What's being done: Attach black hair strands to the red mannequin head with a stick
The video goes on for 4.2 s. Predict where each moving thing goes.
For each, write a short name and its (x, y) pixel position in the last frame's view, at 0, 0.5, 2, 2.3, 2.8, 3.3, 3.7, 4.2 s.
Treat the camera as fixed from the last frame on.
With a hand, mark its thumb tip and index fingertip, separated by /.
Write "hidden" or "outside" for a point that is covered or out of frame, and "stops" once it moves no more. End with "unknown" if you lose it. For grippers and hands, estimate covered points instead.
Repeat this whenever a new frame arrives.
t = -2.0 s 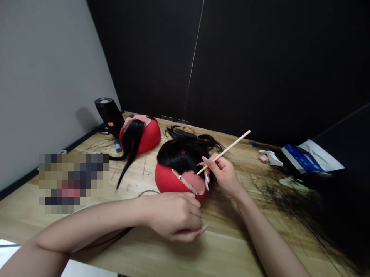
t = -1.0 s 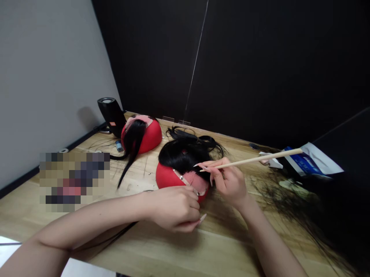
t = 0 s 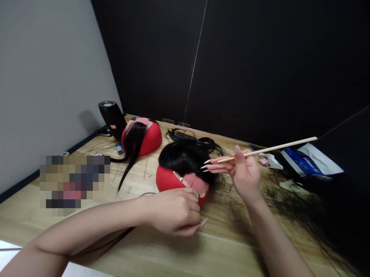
long wooden stick: (263, 151) (282, 152) (216, 189) (220, 186) (247, 183) (274, 168) (301, 171) (237, 179)
bundle of black hair strands: (123, 235) (141, 198) (176, 231) (176, 229) (133, 223) (131, 224) (141, 223) (150, 212)
left hand: (201, 226)/(188, 226) (198, 270)/(183, 265) (190, 246)/(172, 254) (190, 243)/(174, 250) (192, 234)/(177, 245) (203, 222)/(180, 234) (199, 212)/(188, 220) (190, 172)/(182, 183)
right hand: (236, 149)/(233, 156) (271, 139)/(258, 145) (196, 177)/(197, 173) (199, 171)/(204, 174) (223, 159)/(226, 162) (248, 153)/(255, 158) (273, 142)/(258, 139) (218, 174)/(207, 204)

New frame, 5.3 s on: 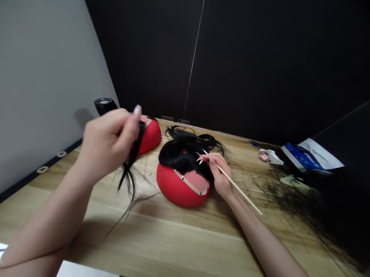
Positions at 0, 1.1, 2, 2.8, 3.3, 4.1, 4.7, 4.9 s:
long wooden stick: (232, 182) (259, 164) (256, 177) (253, 180) (243, 161) (235, 154) stops
bundle of black hair strands: (131, 158) (135, 215) (143, 210) (141, 212) (141, 211) (153, 212) (150, 204) (149, 201)
left hand: (143, 121)/(133, 142) (188, 191)/(180, 197) (188, 188)/(181, 194) (187, 187)/(181, 194) (188, 187)/(182, 194) (197, 175)/(193, 178) stops
right hand: (211, 159)/(202, 158) (215, 163)/(211, 170) (204, 171)/(204, 177) (203, 173)/(202, 177) (204, 167)/(203, 172) (212, 159)/(206, 167) (214, 156)/(208, 165) (215, 156)/(208, 165)

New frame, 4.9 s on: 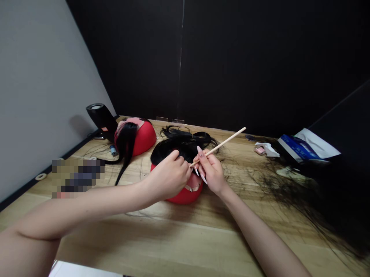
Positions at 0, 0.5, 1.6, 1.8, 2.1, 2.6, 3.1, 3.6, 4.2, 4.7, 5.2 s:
long wooden stick: (219, 146) (215, 148) (218, 151) (218, 151) (219, 152) (219, 154) (221, 154) (218, 153) (234, 187) (231, 212) (236, 176)
bundle of black hair strands: (137, 200) (134, 194) (126, 194) (124, 194) (124, 193) (115, 194) (114, 193) (121, 195) (122, 195) (115, 196) (121, 196)
left hand: (185, 171)/(182, 172) (187, 203)/(188, 198) (199, 207)/(190, 216) (201, 206)/(188, 216) (202, 206)/(187, 214) (204, 205)/(187, 212) (202, 204)/(186, 211) (202, 208)/(189, 216) (199, 207)/(190, 212) (195, 205)/(191, 210) (196, 212)/(185, 217)
right hand: (199, 152)/(196, 161) (200, 151)/(197, 160) (197, 156)/(194, 163) (197, 156)/(194, 163) (197, 157)/(194, 163) (198, 157)/(195, 163) (198, 158)/(195, 163) (199, 157)/(196, 163) (195, 173)/(187, 174) (195, 181)/(188, 177) (199, 172)/(192, 173)

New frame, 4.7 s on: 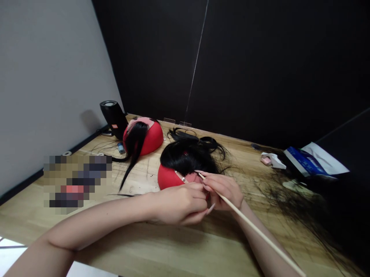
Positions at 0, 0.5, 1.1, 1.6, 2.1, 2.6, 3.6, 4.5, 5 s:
long wooden stick: (250, 224) (254, 187) (248, 178) (245, 168) (244, 169) (242, 166) (240, 164) (234, 164) (232, 164)
bundle of black hair strands: (128, 195) (134, 196) stops
left hand: (208, 213)/(203, 217) (211, 220)/(197, 224) (210, 222)/(196, 225) (210, 221)/(196, 225) (209, 224)/(195, 227) (208, 225)/(194, 228) (210, 226)/(195, 229) stops
right hand: (209, 187)/(203, 183) (212, 178)/(207, 179) (212, 176)/(205, 180) (209, 173)/(209, 177) (210, 171)/(206, 176) (210, 171)/(207, 177) (212, 170)/(207, 176) (210, 168)/(205, 172) (209, 168)/(205, 171)

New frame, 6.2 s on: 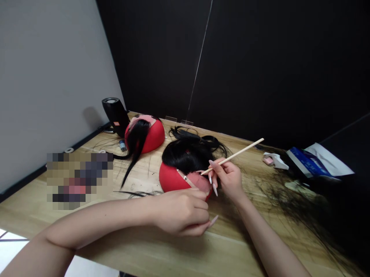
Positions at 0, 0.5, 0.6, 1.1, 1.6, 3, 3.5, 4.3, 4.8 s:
long wooden stick: (232, 156) (232, 154) (233, 154) (240, 157) (243, 150) (267, 203) (256, 224) (228, 154) (300, 205)
left hand: (212, 225)/(196, 227) (212, 225)/(196, 227) (212, 224)/(196, 227) (212, 219)/(197, 221) (209, 215)/(197, 214) (212, 220)/(198, 221) (214, 227)/(195, 234) (211, 216)/(197, 219) (210, 205)/(197, 207)
right hand: (211, 161)/(211, 169) (209, 162)/(212, 168) (209, 161)/(212, 168) (214, 159)/(217, 168) (210, 156)/(217, 167) (216, 185)/(207, 185) (224, 190)/(201, 186) (214, 155)/(211, 168) (248, 188)/(243, 193)

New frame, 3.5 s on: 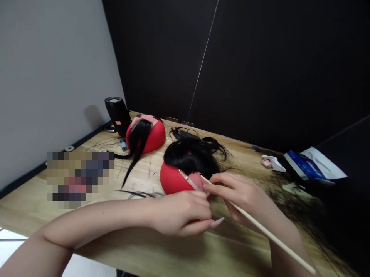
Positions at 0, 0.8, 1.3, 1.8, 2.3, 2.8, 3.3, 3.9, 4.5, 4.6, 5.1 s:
long wooden stick: (257, 224) (229, 157) (300, 205) (356, 177) (268, 194) (346, 186) (344, 199) (298, 210) (256, 213) (241, 215) (265, 219)
bundle of black hair strands: (138, 195) (136, 193) (140, 195) (171, 179) (186, 185) (166, 156) (160, 187) (154, 205) (148, 210) (151, 210) (162, 202)
left hand: (217, 227)/(198, 233) (213, 216)/(199, 220) (212, 206)/(199, 208) (185, 151)/(183, 173) (217, 138)/(206, 162) (184, 112)/(176, 144) (204, 139)/(188, 160) (214, 157)/(197, 174) (219, 183)/(204, 183) (217, 181)/(204, 183) (216, 164)/(201, 176)
right hand: (226, 191)/(203, 187) (216, 157)/(213, 170) (250, 189)/(245, 194) (294, 186)/(263, 153) (211, 158)/(206, 139) (277, 156)/(266, 152) (276, 150)/(265, 137) (230, 172)/(224, 180) (226, 196)/(224, 157) (212, 186)/(207, 160) (214, 171)/(211, 179)

